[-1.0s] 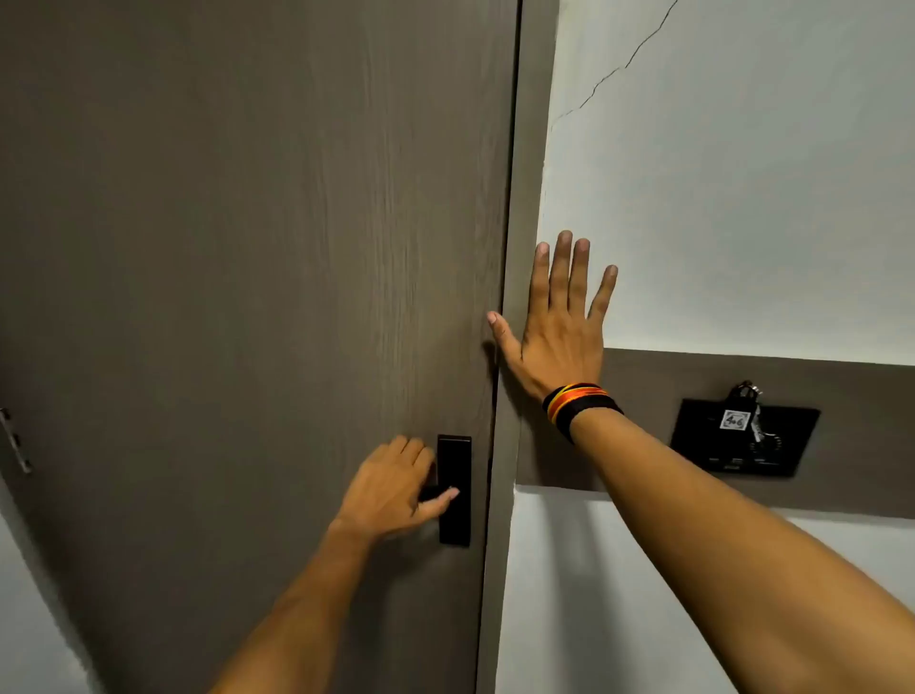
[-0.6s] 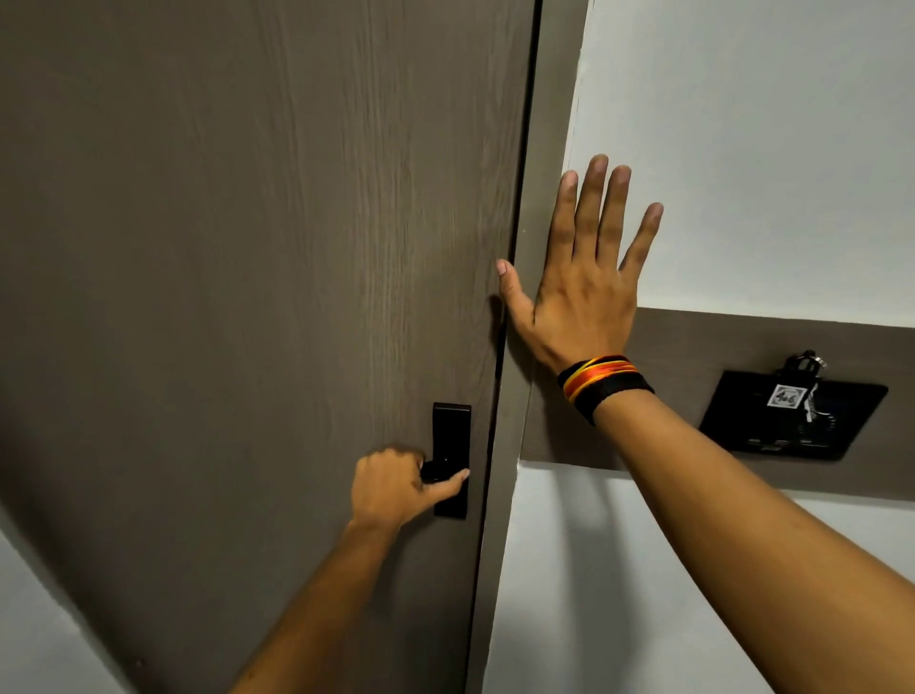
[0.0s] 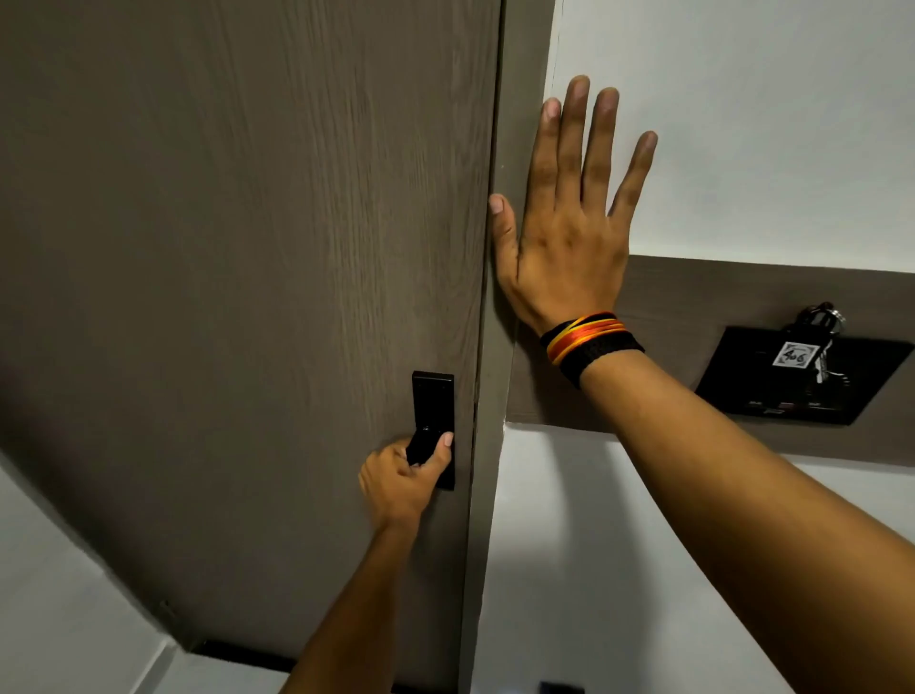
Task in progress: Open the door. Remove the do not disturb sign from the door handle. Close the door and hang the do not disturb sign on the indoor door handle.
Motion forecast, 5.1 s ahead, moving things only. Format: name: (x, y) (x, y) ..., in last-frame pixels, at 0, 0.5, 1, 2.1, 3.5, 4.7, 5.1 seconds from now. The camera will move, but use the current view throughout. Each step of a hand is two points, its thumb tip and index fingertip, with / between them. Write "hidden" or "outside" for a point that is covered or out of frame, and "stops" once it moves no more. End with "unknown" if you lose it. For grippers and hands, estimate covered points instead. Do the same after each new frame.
brown wooden door with black lever handle: (265, 315) (208, 321) (41, 366) outside (147, 326) (278, 311) (270, 305)
white do not disturb sign: hidden hidden outside (202, 647) (583, 402) (606, 356) (609, 354)
left hand: (453, 443)/(415, 478) (414, 510)/(374, 560) outside outside (411, 531)/(330, 544) (452, 428)/(409, 469) (450, 436)/(387, 456)
right hand: (497, 184)/(561, 103) (542, 320)/(556, 262) (367, 674)/(346, 632) (201, 579)/(152, 475) (640, 307)/(664, 267) (604, 278)/(610, 284) (601, 276)/(609, 281)

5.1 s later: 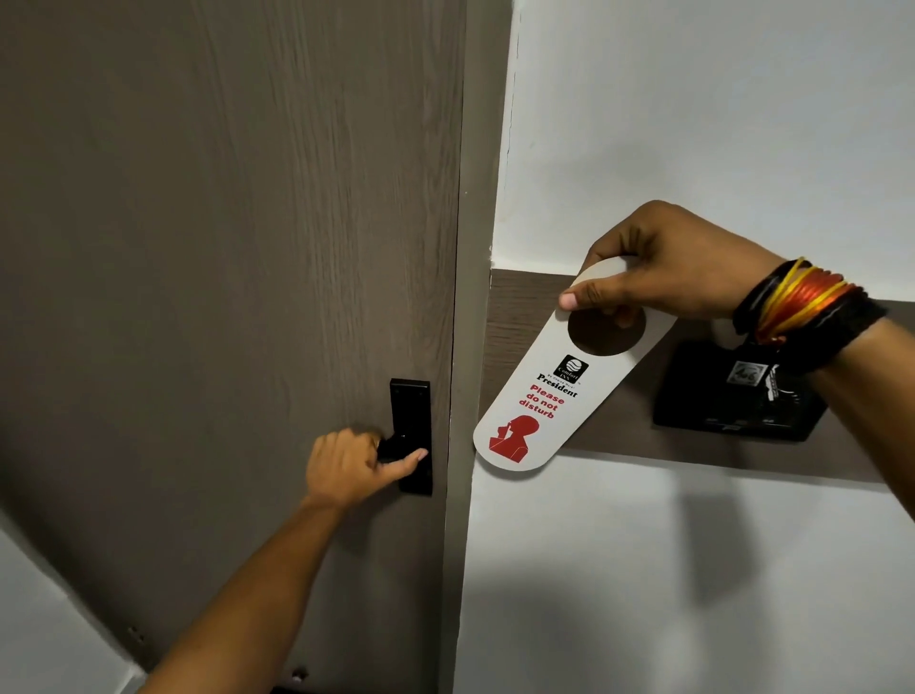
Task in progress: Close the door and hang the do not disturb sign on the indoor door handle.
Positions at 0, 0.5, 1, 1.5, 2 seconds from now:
brown wooden door with black lever handle: (243, 322) (169, 309) (169, 309) (169, 309) hidden
white do not disturb sign: (566, 372) (571, 385) (527, 383) (836, 496) outside
left hand: (423, 452)/(360, 473) (424, 428)/(377, 436) (472, 378)/(486, 377) (772, 489)/(780, 495) outside
right hand: (557, 297)/(567, 303) (556, 302)/(571, 302) (604, 262)/(602, 246) (903, 524)/(895, 521) outside

